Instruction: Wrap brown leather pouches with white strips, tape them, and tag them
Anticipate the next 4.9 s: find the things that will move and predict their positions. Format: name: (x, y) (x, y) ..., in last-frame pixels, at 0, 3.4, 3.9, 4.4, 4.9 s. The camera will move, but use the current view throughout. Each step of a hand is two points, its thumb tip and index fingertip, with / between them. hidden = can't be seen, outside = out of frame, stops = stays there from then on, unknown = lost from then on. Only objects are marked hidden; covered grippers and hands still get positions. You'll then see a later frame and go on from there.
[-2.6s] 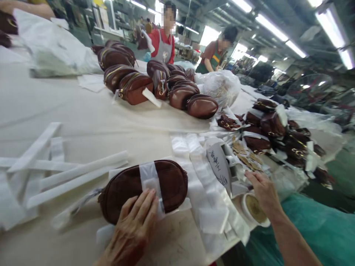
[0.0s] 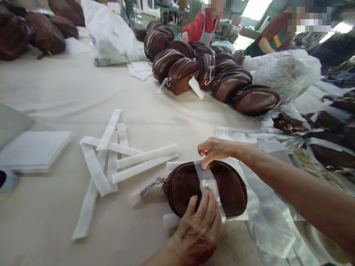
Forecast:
brown leather pouch: (206, 190) hidden (193, 192) (211, 209) (255, 251)
white wrapping strip: (208, 183) hidden (196, 193) (203, 201) (212, 212)
right hand: (203, 165)/(203, 158) outside outside outside outside

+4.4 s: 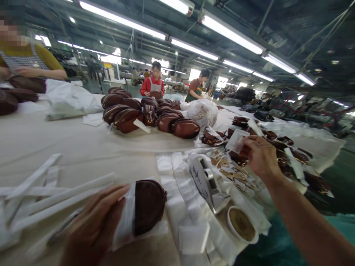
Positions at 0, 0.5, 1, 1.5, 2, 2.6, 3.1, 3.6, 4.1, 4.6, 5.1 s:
white wrapping strip: (124, 218) (125, 223) (125, 223) (125, 223) (125, 223) (128, 218) (132, 211) (132, 208) (132, 209) (129, 213) (128, 215)
hang tag with string: (237, 141) (186, 161) (170, 171) (159, 189) (87, 238) hidden hidden hidden hidden hidden hidden
right hand: (244, 139)/(245, 140) (190, 157)/(192, 160) (178, 168)/(181, 170) (167, 180)/(169, 182) (83, 215)/(87, 216) (64, 202)/(78, 208) (66, 202)/(78, 207) (72, 205)/(83, 208) (77, 207)/(88, 209) (78, 209)/(86, 212) (78, 212)/(85, 215)

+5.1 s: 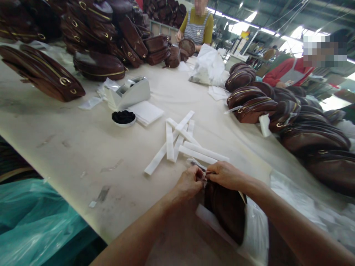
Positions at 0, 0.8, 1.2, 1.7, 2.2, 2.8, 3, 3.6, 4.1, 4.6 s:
brown leather pouch: (244, 218) (245, 220) (244, 221) (245, 220) (245, 221) (246, 221) (245, 222) (249, 224) stops
white wrapping strip: (255, 231) (256, 236) (255, 235) (256, 233) (256, 233) (256, 234) (256, 237) stops
hang tag with string: hidden hidden hidden hidden hidden hidden hidden (219, 188) (205, 169) (198, 168)
left hand: (199, 186)/(204, 179) (191, 180)/(195, 179) (190, 178)/(193, 176) (204, 177)/(208, 179) (205, 175)/(208, 172) (205, 177)/(203, 181) (205, 179)/(202, 180) (198, 166)/(195, 162) (198, 167)/(194, 153) (202, 168)/(192, 146)
right hand: (209, 176)/(210, 183) (206, 178)/(202, 182) (206, 179)/(203, 183) (209, 176)/(205, 179) (210, 176)/(206, 180) (210, 177)/(206, 180) (210, 177)/(206, 179) (209, 177)/(209, 176) (209, 167)/(206, 171) (199, 168)/(202, 179)

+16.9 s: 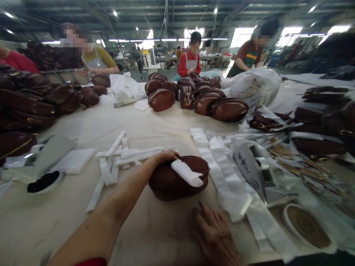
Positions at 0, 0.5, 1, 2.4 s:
brown leather pouch: hidden (182, 182) (191, 188) (189, 181)
white wrapping strip: hidden (188, 183) (198, 186) (189, 183)
right hand: (196, 227)/(191, 211) (174, 245)/(168, 239) (188, 164)/(186, 163) (177, 163)/(181, 164)

